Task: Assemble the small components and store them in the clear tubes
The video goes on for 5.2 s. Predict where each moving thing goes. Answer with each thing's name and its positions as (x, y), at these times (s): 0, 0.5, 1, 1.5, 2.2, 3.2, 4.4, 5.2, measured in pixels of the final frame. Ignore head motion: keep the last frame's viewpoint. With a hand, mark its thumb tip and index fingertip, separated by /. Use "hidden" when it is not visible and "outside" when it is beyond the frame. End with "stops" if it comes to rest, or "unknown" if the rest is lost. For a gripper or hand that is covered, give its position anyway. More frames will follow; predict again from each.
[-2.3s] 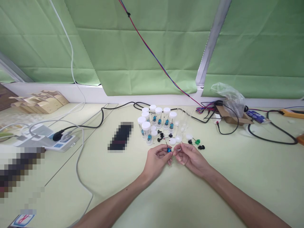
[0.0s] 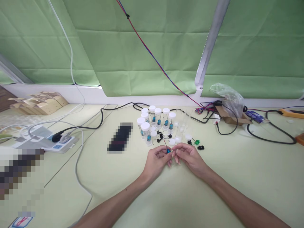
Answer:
right hand: (176, 151)/(173, 150) (177, 150)/(174, 152) (178, 147)/(176, 153) (180, 143)/(175, 151) (181, 144)/(173, 147) (178, 149)/(171, 147) (179, 146)/(174, 151) (181, 144)/(174, 150)

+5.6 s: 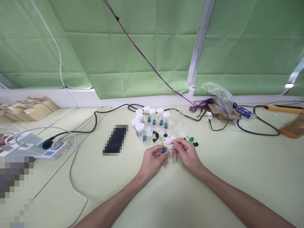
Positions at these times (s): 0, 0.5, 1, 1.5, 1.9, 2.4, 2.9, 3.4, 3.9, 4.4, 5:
right hand: (175, 143)/(171, 145) (172, 148)/(169, 146) (172, 149)/(170, 149) (172, 148)/(172, 155) (172, 148)/(173, 155) (172, 148)/(169, 148) (173, 149)/(168, 148) (171, 150)/(169, 152) (172, 147)/(171, 154) (172, 145)/(170, 147) (171, 149)/(168, 146)

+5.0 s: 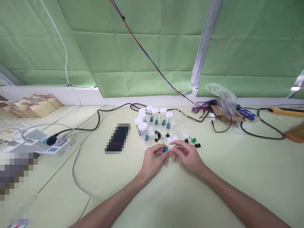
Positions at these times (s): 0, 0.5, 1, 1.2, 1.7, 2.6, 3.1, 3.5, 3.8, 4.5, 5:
right hand: (174, 150)/(170, 146) (176, 150)/(170, 147) (176, 150)/(171, 151) (175, 150)/(172, 153) (174, 148)/(174, 158) (173, 147)/(170, 147) (174, 146)/(169, 148) (174, 148)/(168, 147) (172, 151)/(168, 151) (174, 148)/(171, 155) (175, 145)/(172, 151)

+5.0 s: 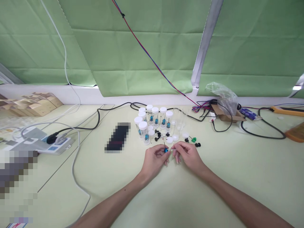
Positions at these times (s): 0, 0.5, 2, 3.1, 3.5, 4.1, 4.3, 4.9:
left hand: (172, 151)/(171, 152) (172, 151)/(171, 151) (170, 150)/(168, 147) (170, 150)/(168, 149) (170, 150)/(169, 149) (169, 150)/(168, 150) (169, 150)/(169, 149) (168, 148)/(165, 144)
right hand: (175, 144)/(172, 150) (176, 143)/(172, 148) (176, 149)/(170, 148) (175, 147)/(174, 155) (174, 147)/(175, 156) (173, 146)/(175, 156) (174, 146)/(174, 156) (175, 145)/(175, 153)

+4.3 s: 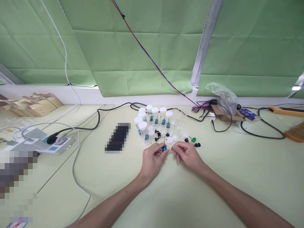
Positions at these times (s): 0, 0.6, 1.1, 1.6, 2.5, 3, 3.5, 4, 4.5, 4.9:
left hand: (169, 150)/(169, 149) (168, 148)/(165, 144) (169, 151)/(167, 149) (167, 149)/(166, 147) (166, 150)/(166, 148) (167, 151)/(165, 150) (167, 150)/(164, 145) (166, 150)/(168, 149) stops
right hand: (173, 146)/(174, 156) (175, 145)/(175, 153) (175, 147)/(175, 153) (176, 148)/(176, 150) (186, 136)/(184, 136) (191, 131)/(189, 131) (191, 131)/(190, 133) (192, 133)/(190, 135) (190, 135)/(188, 137) (190, 135)/(188, 137)

